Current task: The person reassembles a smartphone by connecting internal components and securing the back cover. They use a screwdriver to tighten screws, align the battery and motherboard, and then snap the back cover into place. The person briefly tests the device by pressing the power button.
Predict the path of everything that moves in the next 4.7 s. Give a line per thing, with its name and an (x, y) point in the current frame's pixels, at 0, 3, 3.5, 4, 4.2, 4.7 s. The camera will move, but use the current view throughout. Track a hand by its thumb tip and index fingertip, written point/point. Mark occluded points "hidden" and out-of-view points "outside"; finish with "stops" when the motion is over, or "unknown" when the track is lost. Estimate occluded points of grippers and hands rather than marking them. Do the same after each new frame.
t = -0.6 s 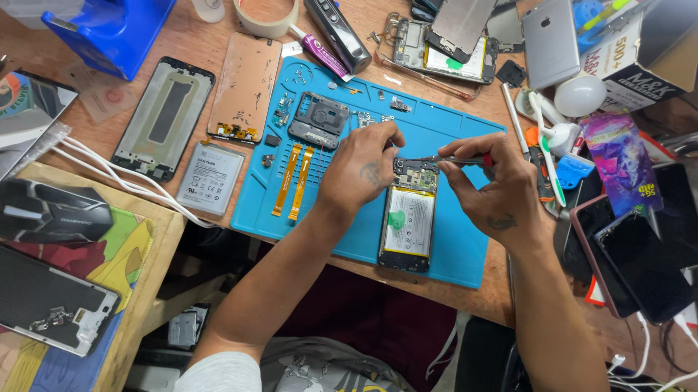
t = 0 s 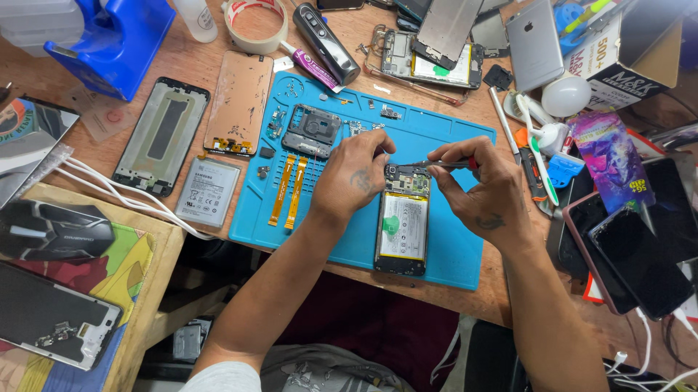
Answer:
red-capped precision screwdriver: (442, 164) (421, 148) stops
right hand: (431, 170)/(452, 159) (409, 148)/(415, 130) (409, 153)/(418, 131) stops

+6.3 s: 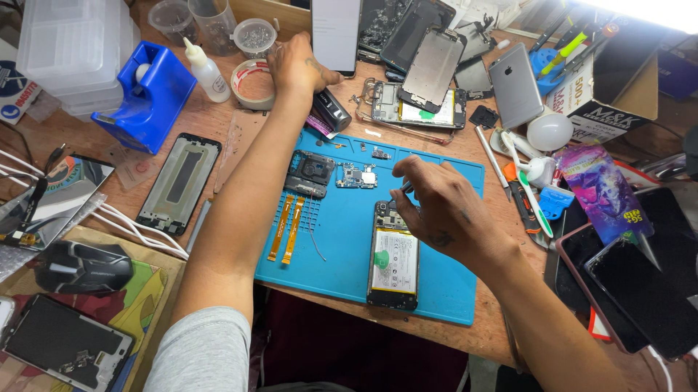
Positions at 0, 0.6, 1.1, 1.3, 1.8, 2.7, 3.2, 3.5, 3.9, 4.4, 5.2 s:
left hand: (335, 80)/(312, 54) (343, 78)/(313, 53) (311, 74)/(307, 59) (319, 80)/(307, 61) (323, 64)/(309, 46) (325, 9)/(303, 2) (333, 46)/(304, 22) (325, 82)/(302, 46) (326, 76)/(304, 44) (358, 127)/(344, 125) (374, 224)/(378, 192)

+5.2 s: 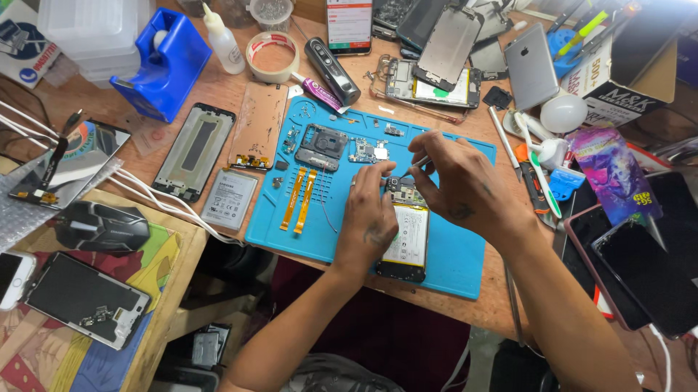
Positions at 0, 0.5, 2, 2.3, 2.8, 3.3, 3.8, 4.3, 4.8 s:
red-capped precision screwdriver: (420, 169) (420, 165) (374, 162) (374, 163) (374, 163) (376, 163) stops
left hand: (388, 195)/(393, 164) (390, 199)/(392, 165) (386, 164)/(387, 163) (388, 165)/(389, 165) (389, 167)/(391, 166) (391, 166)/(392, 166) (392, 168)/(394, 166) stops
right hand: (410, 171)/(418, 150) (402, 167)/(415, 147) (341, 56)/outside (356, 52)/outside (371, 35)/outside (374, 35)/(359, 0) (392, 42)/(392, 1) (382, 7)/outside outside

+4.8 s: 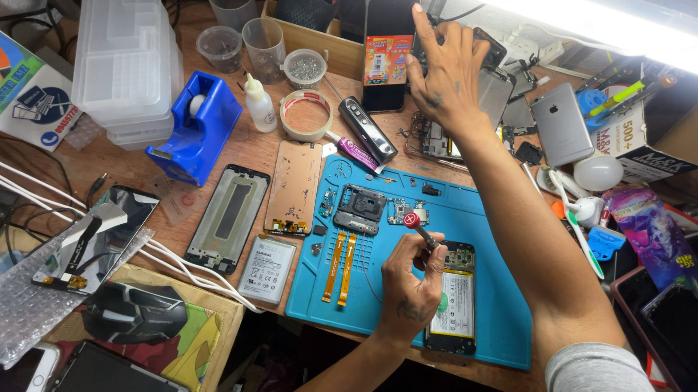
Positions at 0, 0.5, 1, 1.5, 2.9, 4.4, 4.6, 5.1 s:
red-capped precision screwdriver: (426, 236) (426, 232) (490, 235) (500, 192) (496, 234) (470, 228) (468, 227) (479, 220)
left hand: (446, 248)/(442, 243) (444, 248)/(443, 238) (467, 272)/(465, 253) (425, 258)/(431, 250) stops
right hand: (411, 60)/(420, 12) (444, 130)/(444, 104) (498, 256)/(492, 245) (508, 203)/(529, 194) (504, 248)/(527, 231) (473, 240)/(483, 219) (466, 240)/(474, 219) (493, 241)/(506, 229)

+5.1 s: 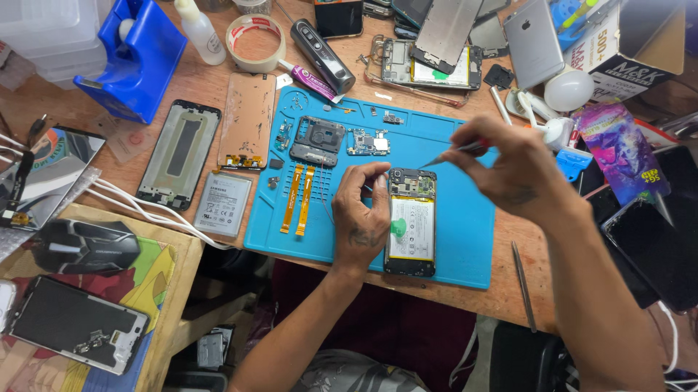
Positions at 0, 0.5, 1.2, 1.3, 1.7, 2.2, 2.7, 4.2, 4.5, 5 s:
opened smartphone with exposed battery: (411, 222) (411, 222) (416, 223) (418, 221) (419, 220) (413, 210) (407, 208) (406, 207) (398, 205) (384, 203)
red-capped precision screwdriver: (453, 154) (473, 165) (495, 157) stops
blue phone back cover with dark inside: (410, 11) (410, 11) (410, 11) (410, 11) (410, 11) (410, 11) (410, 11) outside (452, 47) (451, 233)
gray metal-backed phone screen panel: (446, 33) (446, 33) (446, 33) (446, 33) (446, 33) (446, 33) (446, 33) (474, 67) (495, 48) (495, 48)
left hand: (382, 178)/(390, 169) (381, 179)/(388, 168) (406, 250)/(377, 207) (408, 244)/(376, 201) (426, 219)/(422, 206) (415, 207)/(415, 199) (408, 216)/(406, 201) (406, 214)/(403, 202) (394, 213)/(396, 202) (381, 213)/(375, 200)
right hand: (448, 156)/(461, 143) (481, 173)/(488, 161) (439, 241)/(444, 187) (441, 242)/(445, 187) (440, 236)/(446, 181) (438, 212)/(441, 177) (420, 81)/(439, 47) (447, 16)/(460, 32) (481, 87)/(490, 97) (477, 253)/(487, 251)

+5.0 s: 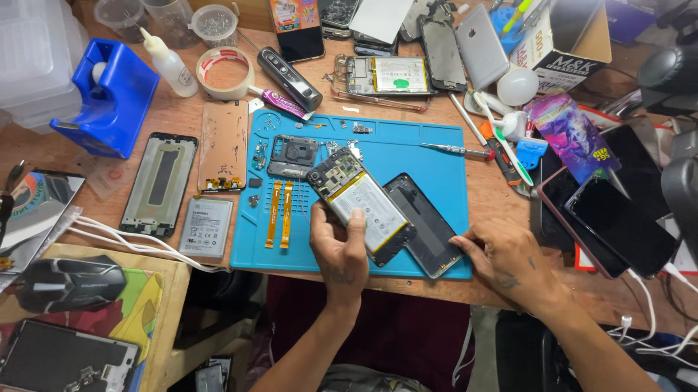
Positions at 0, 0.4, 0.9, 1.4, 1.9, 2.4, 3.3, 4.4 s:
opened smartphone with exposed battery: (361, 205) (449, 199) (466, 183) (448, 189) (427, 209) (413, 225) (404, 226) (387, 241)
blue phone back cover with dark inside: (424, 224) (386, 200) (423, 228) (416, 231) (420, 235) (410, 234) (404, 231) (384, 224)
left hand: (358, 214)/(352, 203) (456, 207)/(435, 188) (383, 188)/(375, 191) (374, 191)/(380, 188) (380, 190)/(379, 197) (375, 193)/(374, 204) (381, 198)/(376, 201) (397, 203)/(395, 215)
right hand: (455, 243)/(464, 239) (468, 217)/(446, 197) (495, 188)/(459, 170) (470, 203)/(453, 187) (446, 223)/(437, 203) (433, 235)/(420, 211) (426, 259)/(412, 215) (416, 225)/(398, 218)

